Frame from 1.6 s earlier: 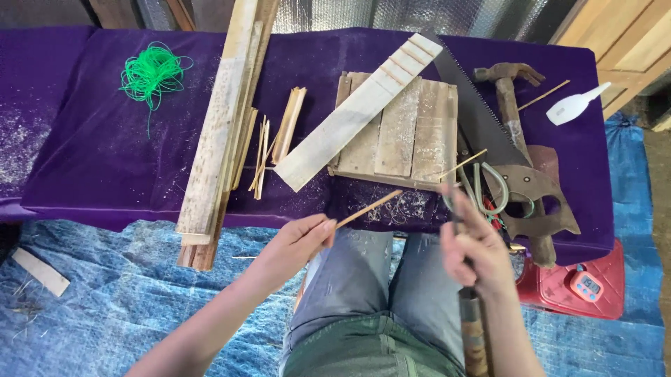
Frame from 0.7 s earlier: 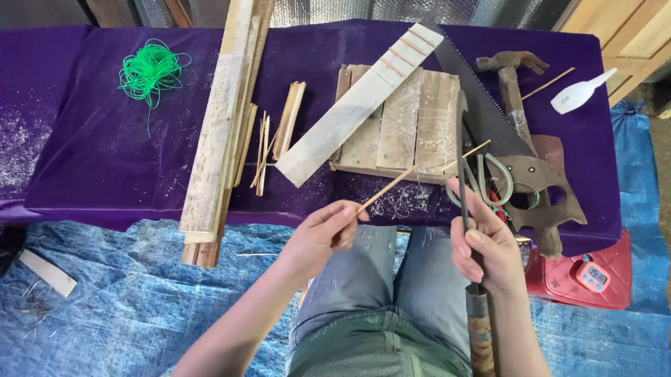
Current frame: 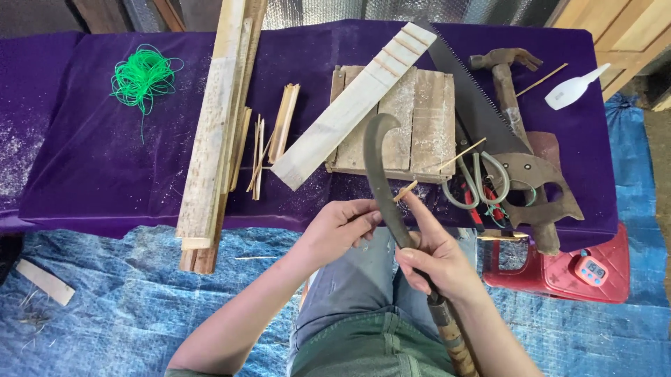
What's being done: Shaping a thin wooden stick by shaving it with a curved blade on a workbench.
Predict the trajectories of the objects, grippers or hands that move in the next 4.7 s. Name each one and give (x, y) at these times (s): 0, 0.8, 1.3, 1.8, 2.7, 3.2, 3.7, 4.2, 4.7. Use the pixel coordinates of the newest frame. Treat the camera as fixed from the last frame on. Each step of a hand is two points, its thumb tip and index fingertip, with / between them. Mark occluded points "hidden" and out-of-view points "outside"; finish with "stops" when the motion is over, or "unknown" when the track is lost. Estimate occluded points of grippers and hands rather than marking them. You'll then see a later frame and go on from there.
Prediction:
thin wooden stick: (382, 204) (351, 210) (371, 222) (385, 208) (397, 188) (407, 186) (393, 194) (393, 177) (394, 188)
curved blade with wooden handle: (403, 239) (459, 216) (439, 216) (386, 242) (418, 227) (415, 224) (429, 214) (378, 239) (385, 234)
left hand: (381, 215)/(391, 212) (342, 227)/(352, 219) (359, 233)/(372, 232) (367, 219)/(380, 225) (368, 200)/(379, 189) (361, 209)/(370, 207) (348, 221)/(362, 216) (354, 223)/(363, 224) (348, 226)/(355, 227)
right hand: (401, 254)/(405, 191) (452, 230)/(459, 172) (433, 231)/(434, 181) (387, 260)/(389, 196) (419, 238)/(411, 185) (412, 235)/(410, 177) (427, 226)/(426, 177) (374, 254)/(372, 193) (387, 250)/(381, 195)

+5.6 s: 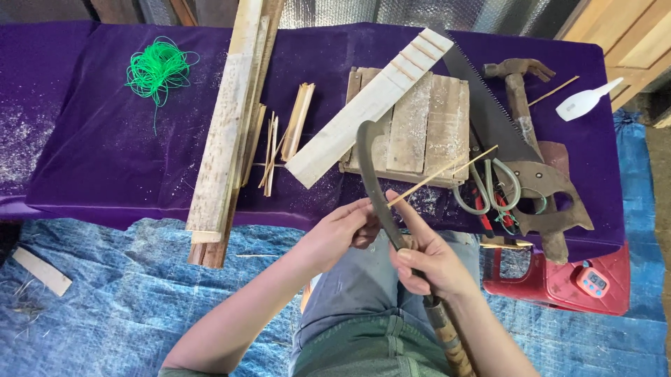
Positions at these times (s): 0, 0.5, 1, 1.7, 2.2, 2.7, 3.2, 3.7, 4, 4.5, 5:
thin wooden stick: (415, 187) (408, 200) (406, 196) (393, 214) (406, 202) (399, 191) (411, 202) (400, 212) (416, 196) (385, 212) (405, 202)
curved blade with wooden handle: (397, 239) (413, 233) (378, 253) (410, 236) (415, 233) (421, 231) (419, 234) (453, 224) (395, 244) (455, 217) (402, 242)
left hand: (378, 206)/(371, 216) (366, 225)/(352, 242) (356, 216)/(365, 238) (352, 235)/(339, 249) (366, 225)/(357, 241) (366, 228)/(363, 243) (367, 236)/(364, 249) (365, 229)/(367, 248) (375, 217)/(383, 228) (353, 230)/(342, 250) (369, 218)/(370, 237)
right hand: (398, 256)/(394, 192) (412, 251)/(409, 188) (375, 265)/(367, 206) (408, 255)/(402, 207) (411, 246)/(407, 189) (420, 247)/(412, 202) (415, 247)/(412, 196) (449, 235)/(450, 182) (391, 262)/(390, 196) (449, 227)/(451, 179) (398, 261)/(395, 196)

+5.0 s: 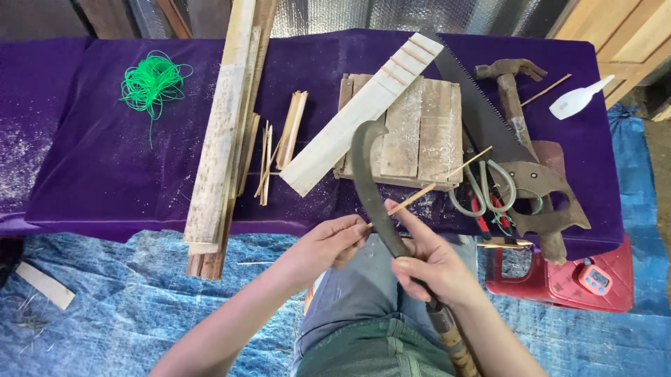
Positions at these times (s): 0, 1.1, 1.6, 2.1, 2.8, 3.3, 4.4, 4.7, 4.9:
thin wooden stick: (398, 207) (359, 190) (386, 187) (414, 184) (409, 193) (413, 193) (409, 192) (418, 188) (405, 190)
curved blade with wooden handle: (397, 247) (417, 231) (443, 218) (407, 229) (438, 220) (413, 229) (450, 216) (409, 231) (441, 216)
left hand: (364, 224)/(365, 244) (388, 203)/(387, 195) (358, 187)/(365, 183) (376, 200)/(378, 188) (363, 209)/(377, 220) (369, 211)/(383, 215) (369, 210)/(379, 205) (377, 206)/(381, 208) (365, 210)/(373, 208)
right hand: (394, 267)/(389, 202) (416, 241)/(403, 193) (442, 225)/(432, 180) (404, 235)/(399, 183) (436, 232)/(436, 183) (407, 242)/(411, 181) (447, 227)/(448, 175) (405, 246)/(403, 186) (441, 225)/(439, 176)

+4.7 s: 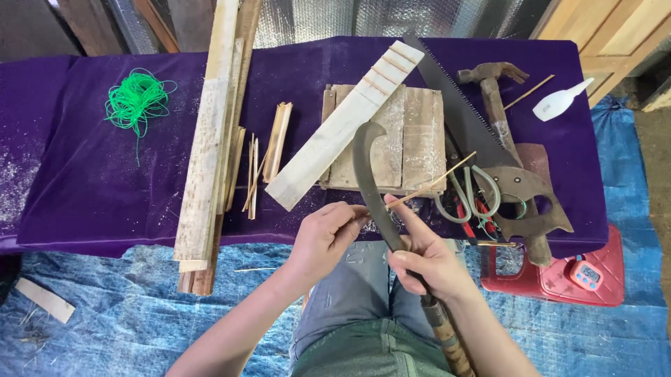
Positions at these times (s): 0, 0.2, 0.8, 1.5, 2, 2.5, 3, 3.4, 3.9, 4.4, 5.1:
thin wooden stick: (403, 200) (390, 202) (387, 191) (367, 201) (375, 209) (360, 199) (343, 179) (330, 189) (353, 192) (365, 197) (359, 222)
curved blade with wooden handle: (395, 243) (427, 226) (395, 238) (452, 222) (429, 226) (437, 226) (411, 237) (416, 234) (419, 229) (431, 225) (434, 213)
left hand: (362, 219)/(367, 221) (351, 223)/(359, 221) (356, 214)/(370, 204) (331, 221)/(351, 218) (331, 227)/(352, 223) (364, 212)/(367, 207) (374, 195)/(365, 191) (357, 192)/(347, 191) (356, 192)/(363, 187) (368, 197)/(377, 190) (363, 219)/(376, 222)
right hand: (392, 258)/(389, 197) (427, 235)/(424, 186) (395, 251)/(394, 193) (449, 228)/(456, 172) (421, 238)/(423, 185) (437, 233)/(440, 181) (411, 249)/(401, 198) (414, 241)/(398, 196) (417, 238)/(414, 185) (430, 231)/(425, 189) (431, 210)/(433, 157)

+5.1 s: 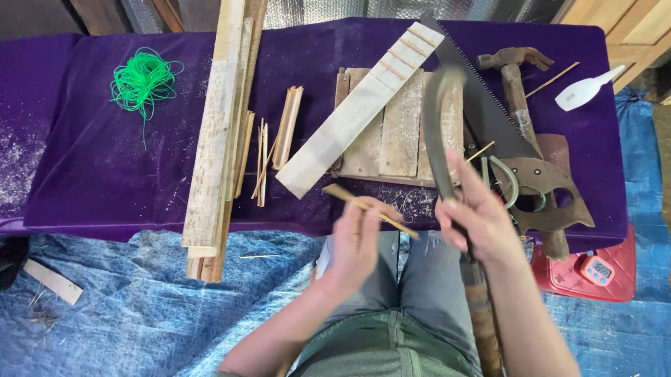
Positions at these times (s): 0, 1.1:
curved blade with wooden handle: (450, 204) (569, 171)
left hand: (376, 209)/(390, 213) (455, 197)/(472, 202)
right hand: (447, 201)/(451, 146) (555, 199)/(536, 187)

